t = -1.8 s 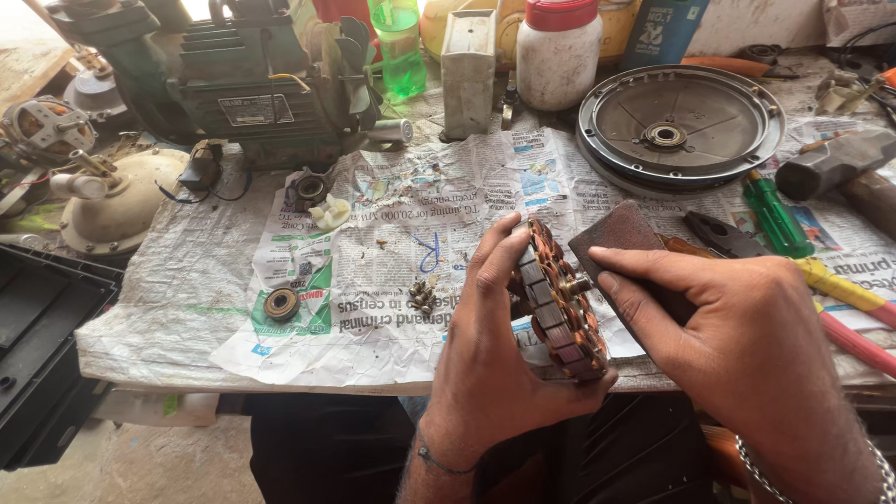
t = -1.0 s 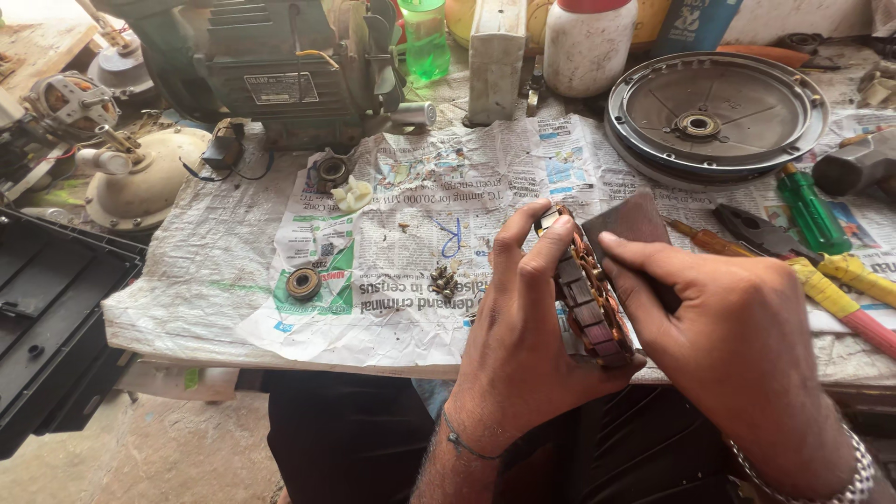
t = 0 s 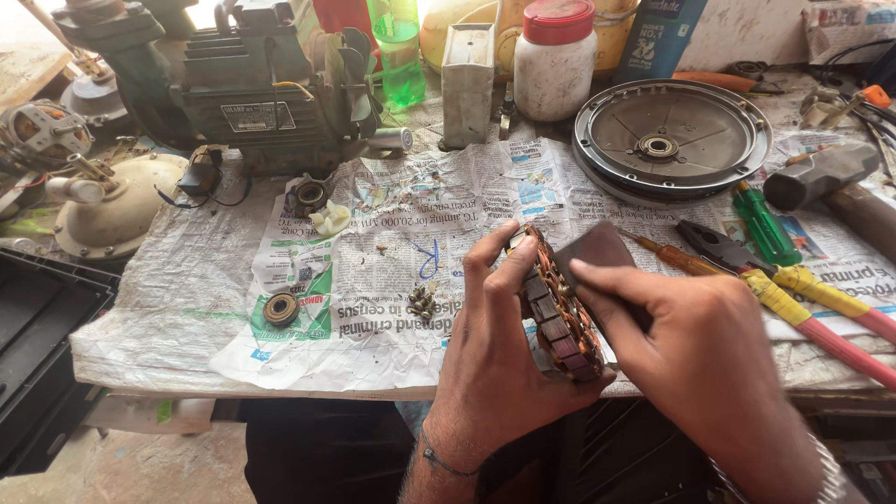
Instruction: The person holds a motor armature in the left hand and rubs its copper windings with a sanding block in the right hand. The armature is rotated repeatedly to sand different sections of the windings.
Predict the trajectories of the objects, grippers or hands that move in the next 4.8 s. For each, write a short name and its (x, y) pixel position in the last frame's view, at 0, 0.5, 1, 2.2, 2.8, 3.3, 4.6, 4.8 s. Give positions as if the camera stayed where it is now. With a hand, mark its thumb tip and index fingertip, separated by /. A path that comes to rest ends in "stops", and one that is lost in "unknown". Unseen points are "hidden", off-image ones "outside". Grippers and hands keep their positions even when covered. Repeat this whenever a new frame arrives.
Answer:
copper-wound motor armature: (559, 302) (556, 304) (558, 301) (555, 298) (553, 294) (544, 287) (555, 299) (556, 301)
dark brown sanding block: (602, 277) (599, 275) (599, 272) (666, 255) (694, 203) outside (633, 277) (626, 280)
left hand: (607, 374)/(529, 238) (600, 377)/(530, 240) (604, 373)/(528, 235) (607, 364)/(520, 230) (607, 370)/(519, 226) (589, 353)/(514, 219) (609, 372)/(524, 230) (611, 373)/(527, 238)
right hand: (580, 290)/(575, 258) (581, 297)/(573, 263) (582, 295)/(577, 258) (638, 260)/(642, 225) (659, 188)/(665, 156) outside (604, 294)/(607, 253) (601, 294)/(604, 255)

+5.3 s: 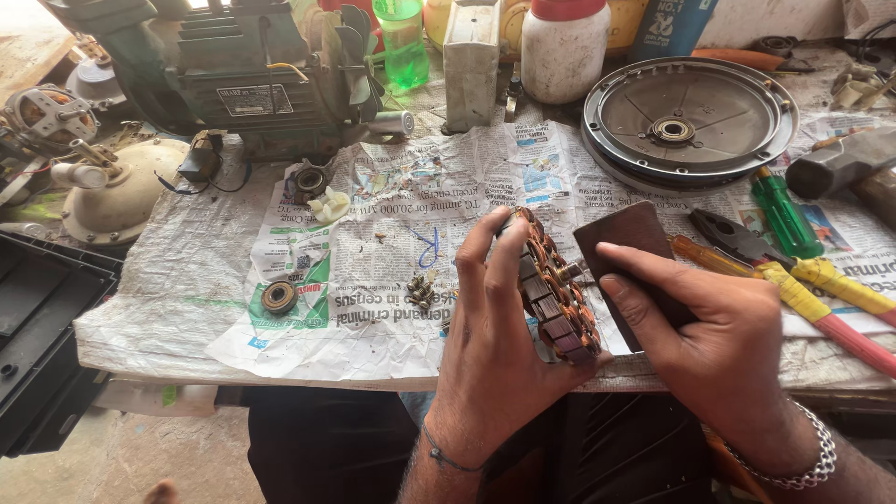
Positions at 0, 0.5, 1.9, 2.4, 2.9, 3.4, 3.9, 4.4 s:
dark brown sanding block: (634, 273) (608, 271) (600, 279) (598, 270) (594, 263) (589, 267) stops
left hand: (611, 354)/(518, 222) (597, 358)/(516, 217) (579, 332)/(536, 248) (580, 336)/(534, 248) (583, 332)/(535, 251) (586, 333)/(533, 251) (582, 334)/(530, 250) (576, 330)/(525, 249)
right hand: (609, 287)/(612, 246) (584, 293)/(580, 255) (584, 301)/(576, 265) (576, 290)/(569, 253) (581, 302)/(576, 262) (574, 298)/(566, 255) (576, 302)/(566, 261) (569, 300)/(560, 260)

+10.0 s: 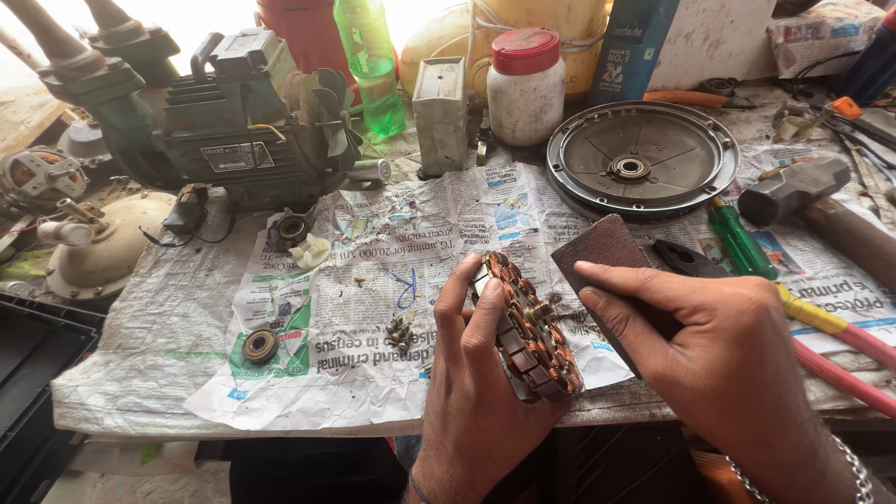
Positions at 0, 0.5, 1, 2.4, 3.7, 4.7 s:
dark brown sanding block: (622, 288) (617, 289) (638, 285) (578, 305) (567, 311) (555, 296)
left hand: (568, 366)/(495, 281) (572, 370)/(498, 281) (584, 402)/(473, 256) (580, 369)/(488, 269) (580, 365)/(499, 290) (576, 365)/(490, 290)
right hand: (590, 305)/(587, 266) (586, 306)/(583, 265) (631, 273)/(605, 254) (555, 327)/(549, 289) (549, 327)/(541, 290) (543, 324)/(535, 286)

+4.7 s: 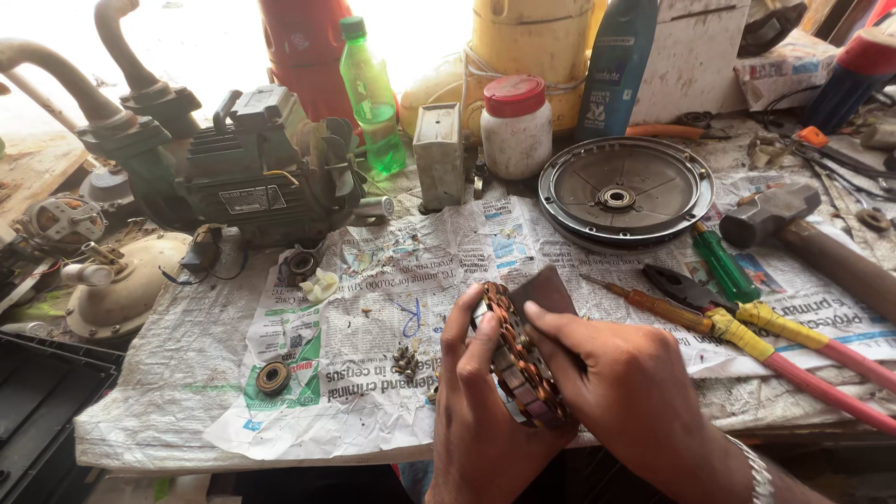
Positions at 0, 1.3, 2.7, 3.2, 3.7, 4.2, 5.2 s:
dark brown sanding block: (553, 321) (550, 325) (558, 332) (549, 315) (558, 320) (563, 325) (570, 311)
right hand: (542, 348)/(533, 311) (549, 349)/(532, 314) (549, 353)/(534, 314) (544, 344)/(534, 310) (545, 341)/(537, 307) (547, 341)/(539, 307) (553, 330)/(547, 300)

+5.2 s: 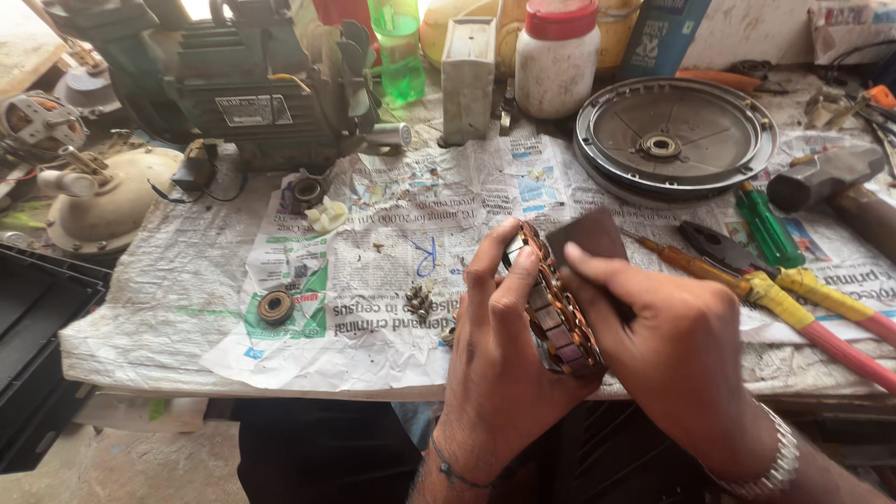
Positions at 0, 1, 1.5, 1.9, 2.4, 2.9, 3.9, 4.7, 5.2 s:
dark brown sanding block: (595, 266) (641, 251) (631, 261) (622, 257) (625, 259) (644, 252) (637, 259) (610, 286) (629, 300)
left hand: (593, 340)/(528, 248) (603, 358)/(527, 255) (607, 365)/(525, 252) (606, 365)/(524, 250) (606, 365)/(522, 253) (605, 385)/(495, 225) (597, 364)/(496, 234) (600, 366)/(507, 238) (602, 367)/(507, 238)
right hand: (574, 284)/(572, 253) (604, 263)/(610, 229) (586, 293)/(603, 243) (577, 297)/(594, 240) (583, 299)/(598, 239) (606, 278)/(614, 234) (600, 285)/(603, 243) (589, 306)/(586, 266) (600, 313)/(595, 281)

